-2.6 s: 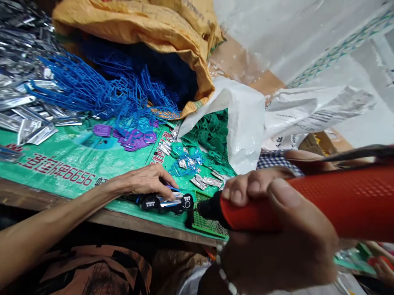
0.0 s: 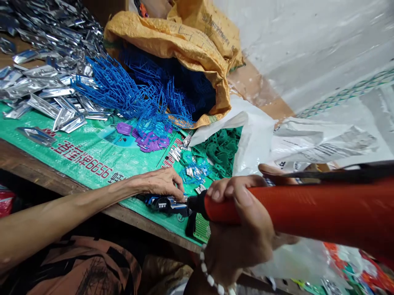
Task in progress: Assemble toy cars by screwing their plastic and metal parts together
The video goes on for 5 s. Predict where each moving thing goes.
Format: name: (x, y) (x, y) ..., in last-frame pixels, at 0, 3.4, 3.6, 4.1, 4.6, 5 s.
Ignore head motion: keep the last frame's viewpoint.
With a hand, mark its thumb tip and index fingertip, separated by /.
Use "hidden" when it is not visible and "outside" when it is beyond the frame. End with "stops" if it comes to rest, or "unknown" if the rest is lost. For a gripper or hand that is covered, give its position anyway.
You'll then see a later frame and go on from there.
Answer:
red electric screwdriver: (299, 209) (293, 112) stops
black toy car with blue frame and green hood: (169, 205) (164, 189) (169, 189) stops
chrome side panel: hidden (144, 146) (183, 190) (169, 190) stops
left hand: (185, 201)/(181, 200) (169, 199)/(176, 178) (160, 198)/(175, 177) (162, 197)/(176, 179) (161, 193)/(178, 183) (164, 193)/(179, 185)
right hand: (237, 185)/(250, 185) (153, 135)/(153, 130) (191, 183)/(191, 180) (175, 189)/(178, 184) (173, 193)/(176, 184) (177, 197)/(178, 191)

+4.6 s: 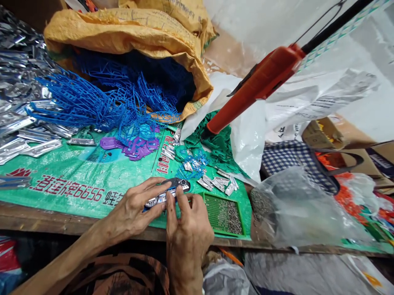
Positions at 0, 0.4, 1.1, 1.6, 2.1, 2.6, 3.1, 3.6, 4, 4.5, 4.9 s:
red electric screwdriver: (257, 88) (257, 88) (257, 88) (257, 88) (257, 88) (257, 88) (257, 88) (257, 88) (323, 84) (339, 179) (364, 200)
black toy car with blue frame and green hood: (165, 195) (166, 194) (167, 192) (168, 193) (169, 194) (170, 192) (166, 193) (164, 190) (164, 193) (177, 205) (173, 203)
chrome side panel: (164, 197) (165, 196) (167, 193) (167, 194) (169, 195) (170, 193) (166, 192) (165, 190) (165, 191) (178, 204) (174, 202)
left hand: (161, 199)/(174, 184) (163, 198)/(176, 186) (161, 198)/(167, 190) (162, 199)/(167, 194) (166, 199)/(169, 194) (164, 199)/(172, 193) (167, 194)/(172, 183) (168, 191)/(167, 184) (170, 194)/(167, 184) (183, 204)/(179, 195) (175, 202)/(171, 195)
right hand: (172, 196)/(175, 185) (178, 198)/(178, 192) (177, 199)/(180, 190) (176, 200)/(182, 190) (175, 201)/(182, 190) (174, 203)/(180, 189) (177, 202)/(176, 189) (243, 131)/(292, 115) (250, 103)/(274, 99) (274, 173)/(280, 152) (271, 190)/(275, 174)

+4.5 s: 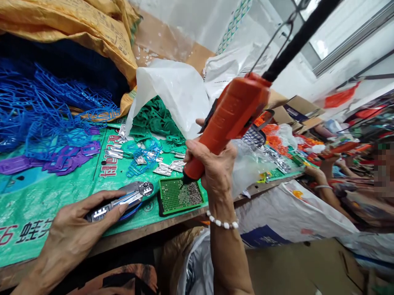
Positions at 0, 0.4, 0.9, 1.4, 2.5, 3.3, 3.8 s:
red electric screwdriver: (225, 127) (242, 138) (239, 142) (239, 142) (173, 92) (243, 107) (253, 151)
right hand: (186, 139)/(197, 119) (192, 156)/(201, 141) (193, 158)/(203, 142) (195, 156)/(204, 145) (128, 125)/(151, 102) (165, 134)/(189, 107) (197, 164)/(203, 155)

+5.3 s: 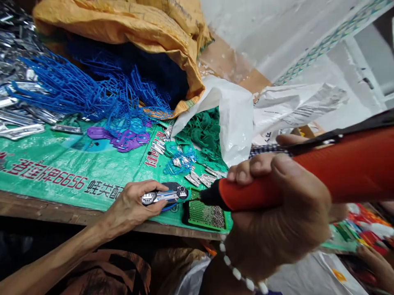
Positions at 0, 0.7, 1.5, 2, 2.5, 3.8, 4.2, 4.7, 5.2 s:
red electric screwdriver: hidden (281, 148) (331, 134) (247, 86) stops
black toy car with blue frame and green hood: (164, 196) (163, 196) (165, 193) (120, 171) (104, 176) hidden hidden hidden hidden
chrome side panel: (165, 196) (166, 196) (167, 195) (139, 191) (98, 184) hidden hidden hidden hidden
black toy car body: hidden hidden hidden hidden hidden hidden hidden (97, 173) (112, 160)
left hand: (163, 198)/(169, 192) (165, 198)/(169, 192) (165, 199)/(169, 192) (105, 155)/(110, 150) (94, 165)/(121, 159) unknown

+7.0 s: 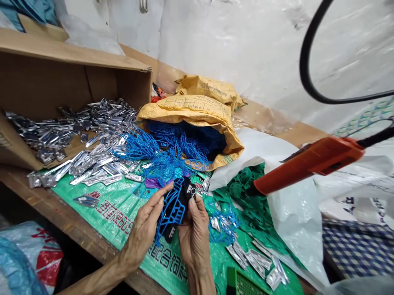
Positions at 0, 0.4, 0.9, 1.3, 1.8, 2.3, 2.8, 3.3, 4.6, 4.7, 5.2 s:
black toy car body: hidden (172, 209) (180, 206) (176, 209) (170, 210) (178, 237) (178, 247) (179, 248) (179, 247) (179, 248) (182, 250)
blue plastic lattice frame: (171, 208) (165, 203) (175, 205) (170, 209) (164, 208) (176, 235) (177, 244) (178, 245) (179, 245) (179, 245) (181, 248)
left hand: (168, 199)/(173, 186) (171, 204)/(167, 181) (178, 217)/(171, 182) (185, 225)/(171, 180) (176, 225)/(167, 181) (165, 240)/(182, 208) (170, 252)/(181, 229) (177, 259)/(182, 234) (172, 264)/(182, 232) (172, 266)/(181, 235) (173, 270)/(182, 233)

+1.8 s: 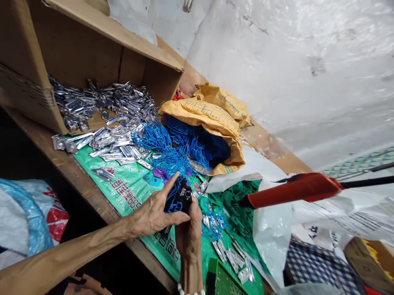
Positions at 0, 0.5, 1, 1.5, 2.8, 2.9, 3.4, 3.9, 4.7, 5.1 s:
black toy car body: (180, 199) (178, 223) (175, 232) (176, 233) (173, 233) (173, 234) (175, 236) (168, 234) (174, 231) (165, 223)
blue plastic lattice frame: (175, 197) (177, 222) (175, 229) (176, 230) (173, 232) (174, 232) (174, 234) (168, 233) (173, 229) (165, 221)
green plastic car hood: hidden hidden hidden hidden hidden hidden hidden hidden (203, 229) (194, 228)
left hand: (186, 212)/(177, 174) (165, 224)/(187, 201) (165, 235)/(178, 219) (171, 242)/(179, 223) (165, 246)/(178, 221) (165, 247)/(177, 223) (165, 251)/(178, 223) (156, 238)/(174, 217) (165, 235)/(178, 221) (158, 231)/(169, 215)
right hand: (191, 202)/(180, 194) (192, 226)/(185, 216) (188, 230)/(178, 232) (189, 232)/(179, 237) (209, 220)/(204, 219) (199, 214)/(195, 211) (195, 203)/(192, 205) (222, 214)/(226, 214) (207, 229)/(206, 247) (192, 226)/(196, 221)

